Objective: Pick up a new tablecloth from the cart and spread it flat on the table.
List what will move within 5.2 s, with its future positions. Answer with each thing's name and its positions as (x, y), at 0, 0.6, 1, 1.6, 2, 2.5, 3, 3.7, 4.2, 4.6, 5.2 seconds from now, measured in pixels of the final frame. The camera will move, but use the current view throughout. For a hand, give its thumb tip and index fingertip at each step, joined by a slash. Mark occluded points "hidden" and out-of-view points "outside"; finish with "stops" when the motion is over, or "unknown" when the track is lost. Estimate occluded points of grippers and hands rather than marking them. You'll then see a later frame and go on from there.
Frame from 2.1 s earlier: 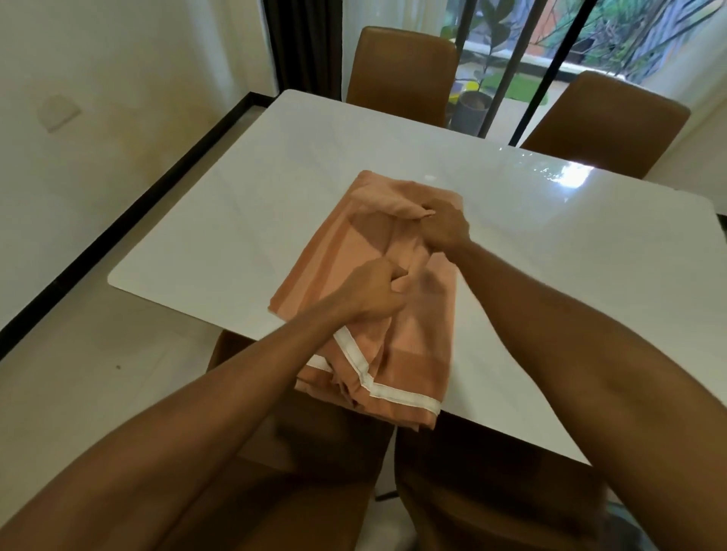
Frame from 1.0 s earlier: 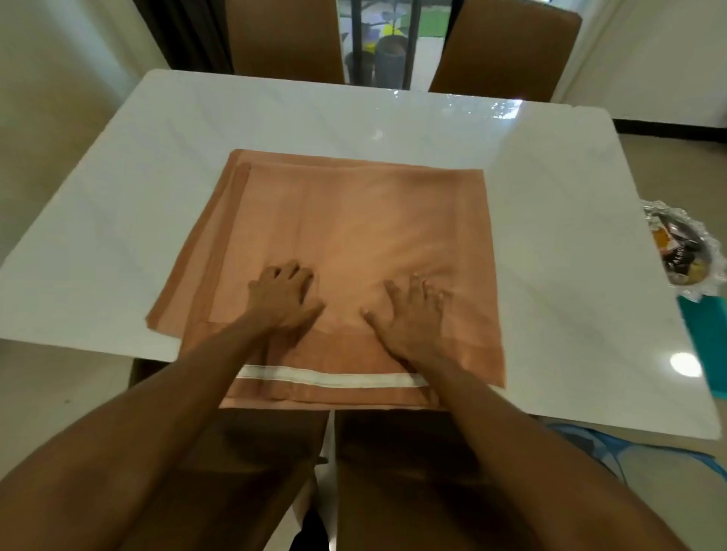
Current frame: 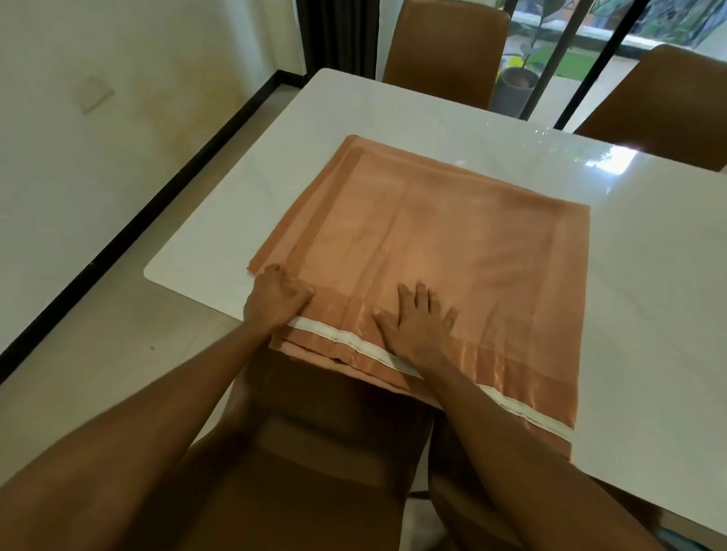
peach tablecloth: (437, 278) (431, 281) (440, 281) (436, 284) (429, 280) (443, 291) (461, 289) (589, 329) (581, 321) (550, 317) (450, 301)
left hand: (312, 289)/(285, 273) (425, 299)/(423, 301) (521, 387)/(532, 382) (428, 308)/(396, 295) (436, 322)/(424, 295) (573, 418)/(564, 395) (535, 381)/(529, 337) outside (576, 362)/(553, 313) (528, 349)/(499, 298) (458, 369)/(423, 358)
right hand: (380, 308)/(402, 286) (437, 238)/(459, 232) (502, 316)/(509, 291) (450, 306)/(455, 266) (432, 245)/(436, 246) (626, 246)/(605, 255) (593, 269)/(590, 265) outside (677, 380)/(698, 368) (629, 338)/(647, 326) (486, 286)/(498, 270)

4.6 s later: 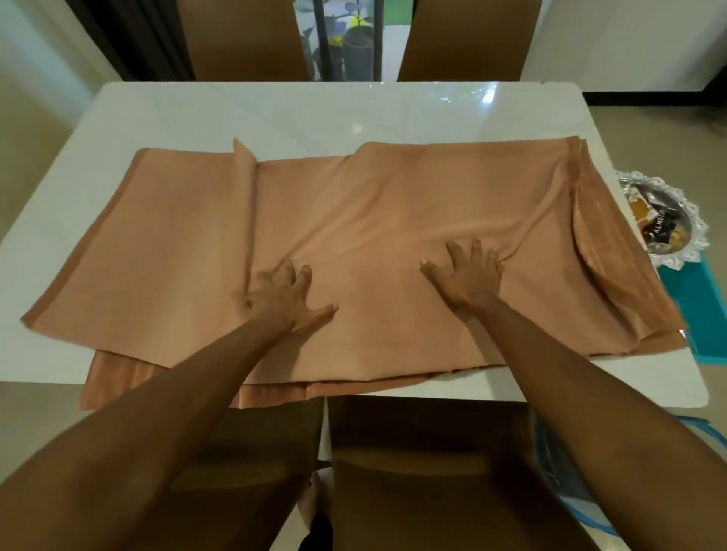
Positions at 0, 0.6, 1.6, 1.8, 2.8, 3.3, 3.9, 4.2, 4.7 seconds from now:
peach tablecloth: (358, 267) (257, 286) (332, 242) (342, 220) (347, 252) (349, 255) (338, 265) (325, 268) (296, 269)
left hand: (335, 305)/(307, 265) (269, 349)/(241, 351) (393, 204)/(376, 187) (399, 187)/(378, 173) (457, 331)/(441, 316) (361, 310)/(340, 308) (226, 313)/(211, 307) (237, 316)/(236, 314) (102, 340)/(111, 337)
right hand: (425, 262)/(453, 244) (291, 258)/(309, 238) (399, 159)/(396, 149) (412, 197)/(410, 191) (481, 306)/(468, 304) (446, 319)/(458, 300) (389, 338)/(396, 316) (288, 350)/(295, 321) (289, 347)/(300, 315)

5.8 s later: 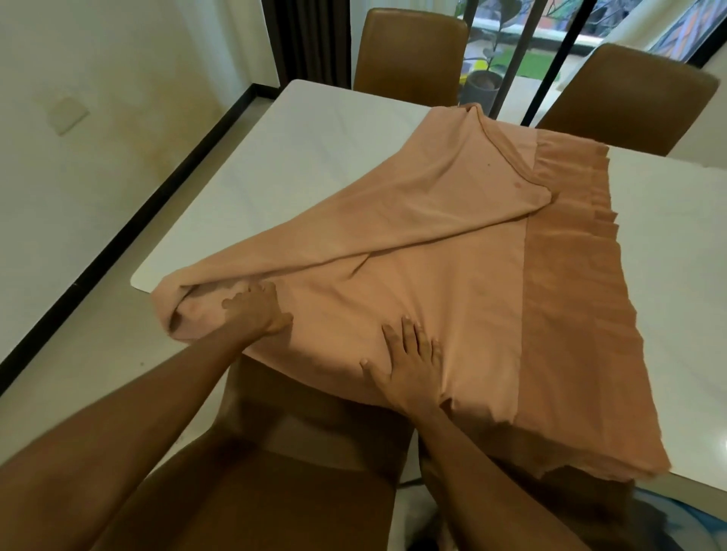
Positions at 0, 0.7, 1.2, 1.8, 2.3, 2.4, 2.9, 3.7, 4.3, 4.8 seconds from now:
peach tablecloth: (454, 278) (474, 271) (470, 277) (513, 289) (491, 280) (467, 267) (455, 257) (410, 244) (424, 241) (405, 235)
left hand: (289, 315)/(265, 293) (436, 267)/(437, 256) (434, 240)/(437, 236) (503, 259)/(485, 248) (365, 152)/(364, 159) (311, 146)/(306, 150) (384, 216)/(363, 203) (357, 173)/(349, 158) (287, 274)/(280, 252) (197, 264)/(196, 243)
right hand: (367, 359)/(388, 323) (469, 272)/(478, 261) (479, 272)/(494, 254) (507, 272)/(513, 264) (475, 239)/(483, 226) (465, 237)/(476, 227) (438, 231)/(446, 220) (447, 192)/(460, 182) (334, 265)/(344, 247) (318, 270)/(326, 251)

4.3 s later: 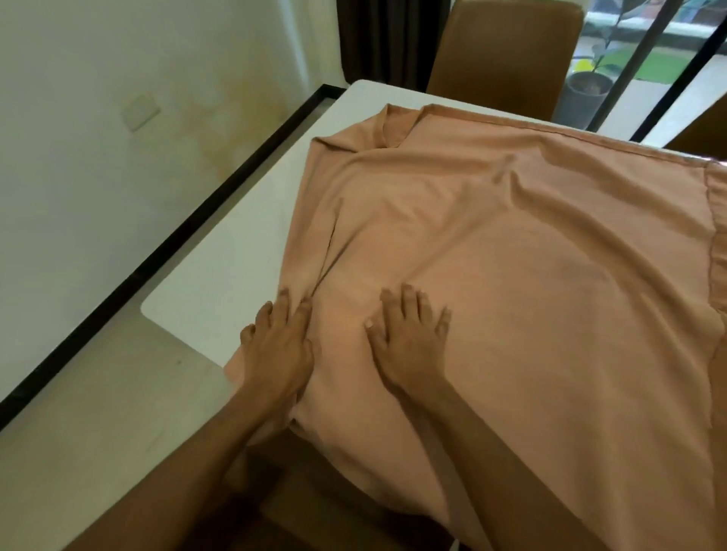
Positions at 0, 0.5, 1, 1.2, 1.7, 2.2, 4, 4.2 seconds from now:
peach tablecloth: (500, 307) (474, 294) (440, 295) (433, 289) (415, 272) (432, 313) hidden outside
left hand: (309, 328)/(306, 297) (209, 298)/(213, 272) (222, 335)/(213, 303) (193, 312)/(191, 287) (197, 274)/(185, 243) (217, 294)/(197, 276) unknown
right hand: (372, 322)/(388, 296) (349, 327)/(364, 299) (346, 319)/(364, 287) (352, 308)/(374, 281) (337, 291)/(361, 264) (397, 391)/(418, 360) unknown

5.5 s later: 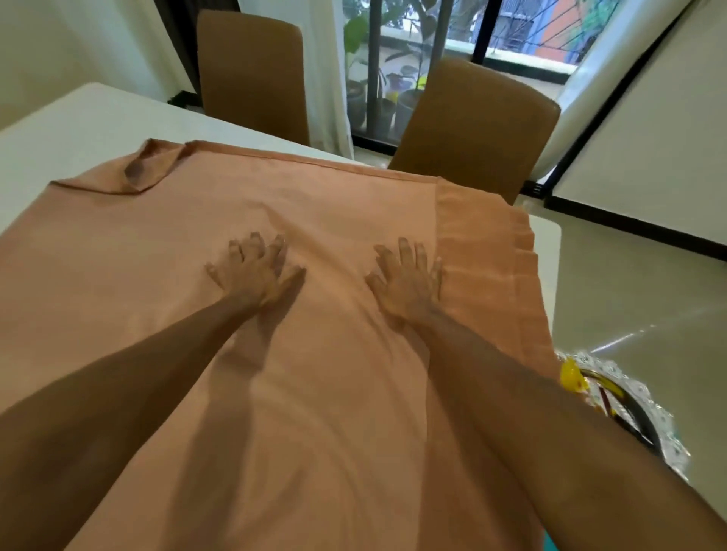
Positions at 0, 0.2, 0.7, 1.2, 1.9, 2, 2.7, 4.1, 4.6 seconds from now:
peach tablecloth: (295, 341) (313, 312) (359, 288) (372, 274) (365, 285) (361, 293) (285, 459) (313, 490) outside
left hand: (301, 266)/(279, 236) (313, 247)/(289, 225) (374, 220)/(355, 198) (413, 210)/(397, 187) (449, 267)/(433, 239) (457, 312)/(439, 274) outside outside outside
right hand: (371, 273)/(378, 247) (373, 249)/(386, 228) (437, 230)/(454, 213) (473, 222)/(492, 208) (495, 273)/(501, 258) (490, 309)/(499, 288) outside outside outside

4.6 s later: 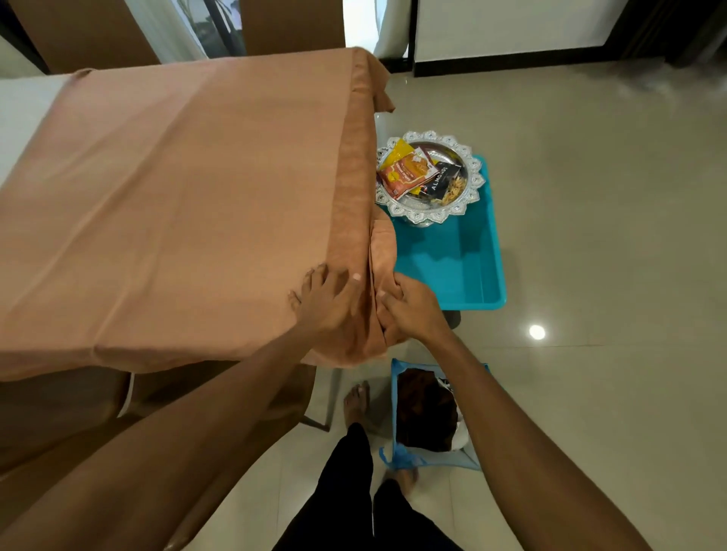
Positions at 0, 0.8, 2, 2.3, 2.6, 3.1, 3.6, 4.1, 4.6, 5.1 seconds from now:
peach tablecloth: (199, 216) (190, 215) (199, 217) (185, 218) (181, 220) (172, 222) (155, 217) (134, 217) (137, 220) (135, 212)
left hand: (357, 276)/(344, 267) (348, 242)/(355, 249) (369, 299)/(361, 310) (312, 292)/(323, 289) (324, 306)/(312, 303) (256, 302)/(246, 302) (220, 307)/(214, 299) (183, 294)/(174, 287) (101, 273)/(112, 276) (11, 288)/outside
right hand: (381, 290)/(383, 292) (357, 301)/(363, 285) (387, 328)/(384, 316) (361, 314)/(350, 320) (357, 313)/(362, 314) (358, 322)/(379, 301) (264, 313)/(282, 277) (212, 299)/(229, 270) (168, 304)/(187, 276) (166, 306)/(186, 278)

